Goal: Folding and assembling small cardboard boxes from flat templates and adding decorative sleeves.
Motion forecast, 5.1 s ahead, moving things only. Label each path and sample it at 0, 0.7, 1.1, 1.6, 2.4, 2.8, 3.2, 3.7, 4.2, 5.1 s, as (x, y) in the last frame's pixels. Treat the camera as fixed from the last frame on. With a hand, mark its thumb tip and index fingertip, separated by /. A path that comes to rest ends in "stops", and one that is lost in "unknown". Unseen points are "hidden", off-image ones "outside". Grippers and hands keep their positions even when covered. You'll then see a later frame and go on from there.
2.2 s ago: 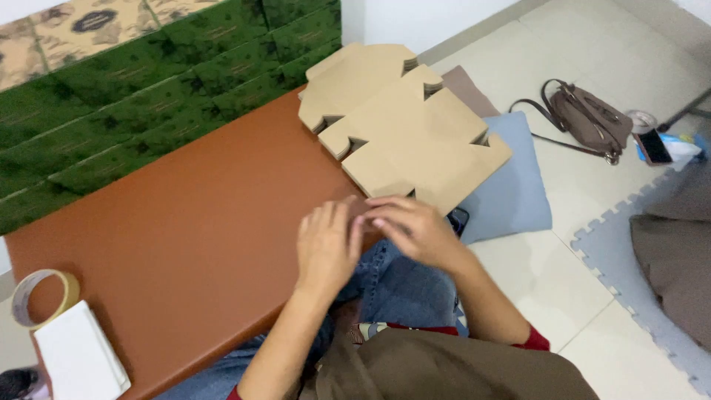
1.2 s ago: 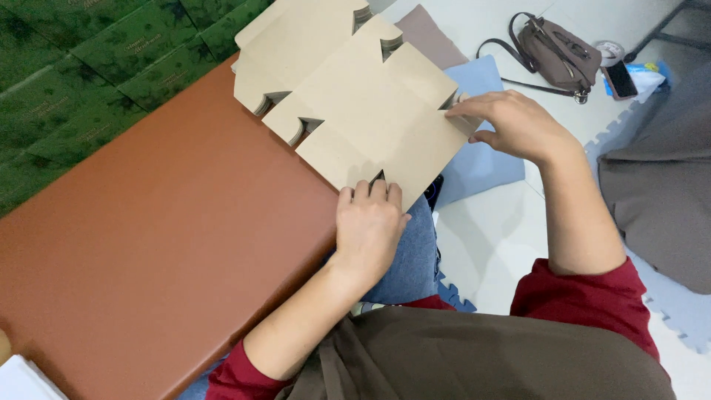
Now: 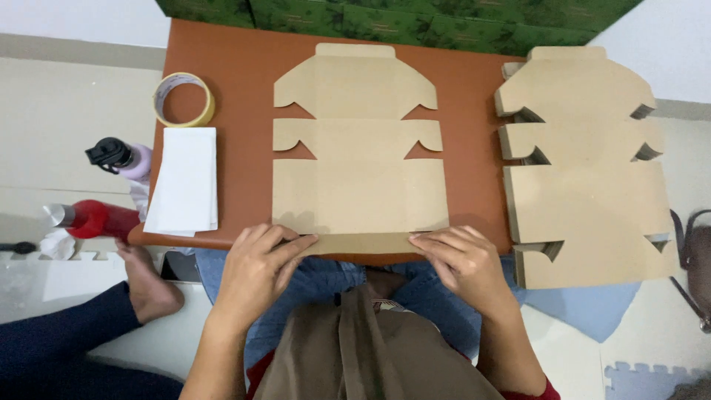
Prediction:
brown cardboard box template with green floral print: (358, 153) (353, 137) (345, 129) (360, 128) (363, 159) (361, 169) (361, 162) (355, 160) (355, 156) (343, 178)
left hand: (303, 252)/(311, 243) (305, 200)/(292, 152) (299, 194)/(297, 153) (293, 191)/(314, 169) (291, 255)/(319, 207) (286, 212)/(290, 209) (296, 186)/(278, 177) (283, 189)/(283, 179) (306, 205)/(281, 178) (353, 193)/(334, 147)
right hand: (421, 248)/(411, 243) (416, 203)/(422, 174) (327, 220)/(332, 179) (333, 224)/(342, 179) (436, 254)/(416, 208) (449, 219)/(453, 204) (435, 193)/(455, 162) (319, 198)/(334, 157) (331, 209)/(340, 166) (381, 238)/(385, 207)

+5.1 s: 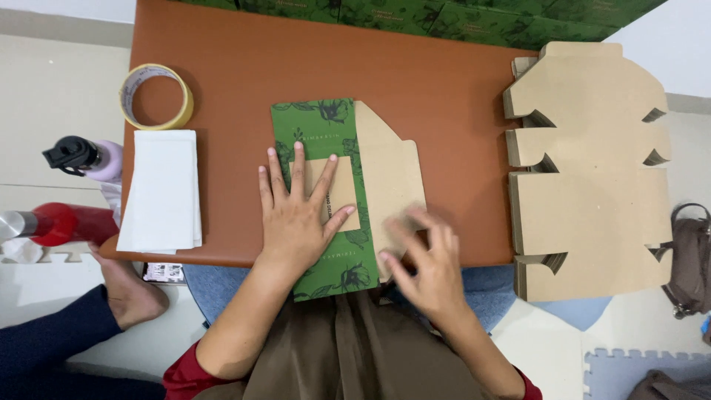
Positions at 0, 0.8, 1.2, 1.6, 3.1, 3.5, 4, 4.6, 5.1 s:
brown cardboard box template with green floral print: (347, 198) (339, 196) (341, 198) (340, 199) (319, 188) (317, 188) (320, 194) (321, 190) (362, 148)
left hand: (356, 209)/(335, 157) (353, 207)/(350, 164) (352, 209)/(349, 166) (369, 219)/(371, 193) (296, 211)/(311, 170) (289, 218)/(313, 185) (294, 222)/(312, 186) (289, 208)/(284, 161) (329, 241)/(331, 218)
right hand: (384, 255)/(389, 224) (374, 212)/(390, 168) (376, 211)/(392, 167) (400, 237)/(413, 212) (318, 238)/(314, 194) (321, 198)/(328, 150) (320, 110)/(339, 63) (366, 269)/(358, 236) (446, 132)/(456, 138)

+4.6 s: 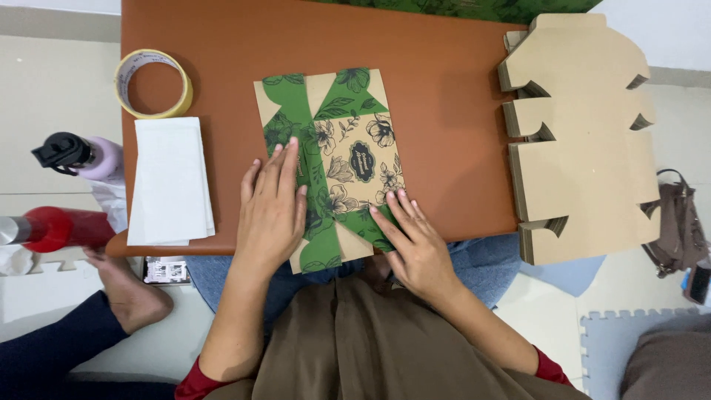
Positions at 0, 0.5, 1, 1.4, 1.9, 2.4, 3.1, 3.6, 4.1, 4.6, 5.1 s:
brown cardboard box template with green floral print: (331, 169) (368, 125) (377, 130) (379, 130) (372, 151) (374, 151) (371, 149) (366, 145) stops
left hand: (301, 189)/(294, 140) (343, 219)/(343, 196) (378, 216)/(365, 167) (380, 212)/(377, 174) (377, 255)/(393, 231) (380, 252)/(399, 218) (398, 233)/(394, 228) (398, 230)/(402, 191) (401, 234)/(394, 198) stops
right hand: (380, 245)/(370, 212) (447, 105)/(457, 110) (440, 104)/(441, 89) (470, 204)/(468, 187) (454, 258)/(485, 234) (418, 271)/(412, 242) (420, 238)/(439, 216) (421, 237)/(403, 214) (416, 168)/(396, 143) (414, 167)/(412, 137) (410, 157)/(401, 126)

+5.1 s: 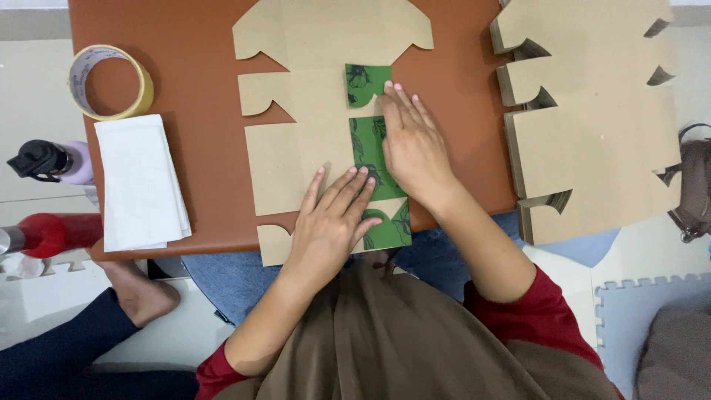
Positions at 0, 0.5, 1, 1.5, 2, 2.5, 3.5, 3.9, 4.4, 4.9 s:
brown cardboard box template with green floral print: (337, 124) (333, 124) (328, 125) (324, 124) (328, 125) (315, 132) (330, 136) (337, 134) (359, 127) (356, 130)
left hand: (385, 218)/(375, 183) (380, 219)/(374, 182) (380, 218)/(374, 181) (378, 218)/(371, 182) (378, 220)/(372, 185) (312, 247)/(299, 220) (340, 244)/(321, 205) (330, 236)/(289, 211) (333, 241)/(347, 203) (327, 178)/(324, 133)
right hand: (392, 134)/(379, 100) (384, 103)/(367, 66) (390, 105)/(363, 74) (339, 95)/(348, 29) (315, 18)/outside (390, 147)/(408, 82) (365, 223)/(368, 171) (369, 222)/(370, 173) (374, 218)/(361, 176) (365, 220)/(348, 189)

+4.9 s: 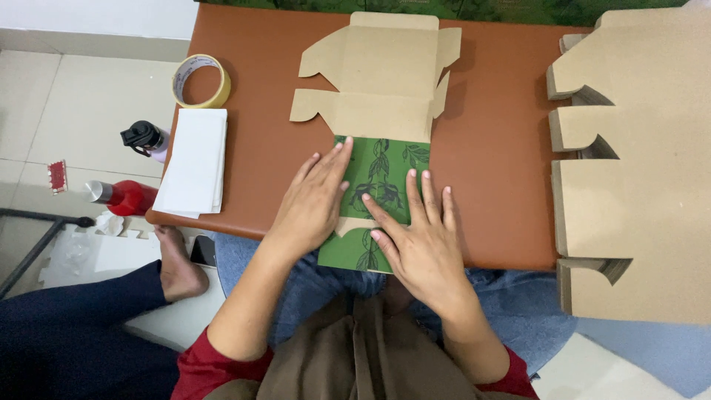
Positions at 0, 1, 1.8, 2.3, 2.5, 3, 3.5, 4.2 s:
brown cardboard box template with green floral print: (380, 142) (381, 140) (383, 141) (385, 139) (387, 140) (384, 141) (370, 155) (381, 126)
left hand: (345, 184)/(350, 141) (350, 171)/(332, 118) (358, 131)/(364, 98) (358, 135)/(374, 94) (359, 133)/(361, 75) (367, 59)/(373, 33) (334, 79)/(327, 46) (288, 157)/(260, 132)
right hand: (372, 232)/(362, 198) (373, 232)/(363, 198) (374, 232)/(364, 198) (376, 233)/(367, 199) (376, 233)/(367, 199) (373, 235)/(368, 196) (444, 233)/(455, 172) (518, 230)/(543, 195)

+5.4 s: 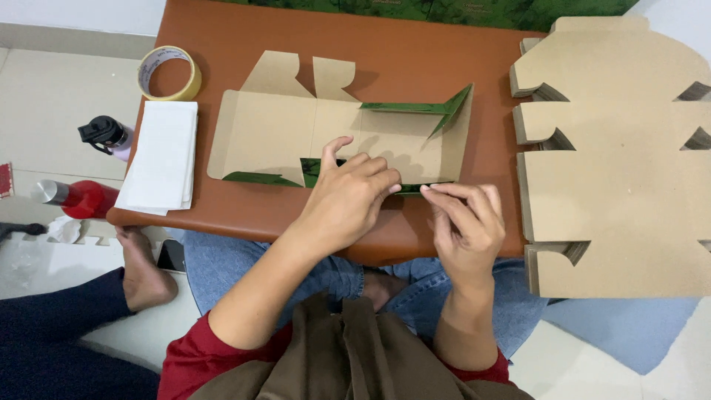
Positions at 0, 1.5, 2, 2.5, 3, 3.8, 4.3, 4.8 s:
brown cardboard box template with green floral print: (344, 136) (353, 146) (349, 151) (356, 154) (362, 149) (360, 146) (362, 143) (370, 147)
left hand: (398, 184)/(396, 187) (357, 282)/(351, 242) (331, 276)/(335, 276) (313, 234)/(312, 229) (333, 228)/(338, 221) (331, 220)/(336, 210) (334, 225)/(338, 216) (342, 231)/(351, 223)
right hand: (432, 191)/(421, 193) (354, 280)/(356, 258) (396, 218)/(382, 212) (358, 217)/(369, 210) (370, 210)/(360, 203) (420, 192)/(402, 201) (382, 202)/(361, 200) (385, 210)/(361, 217)

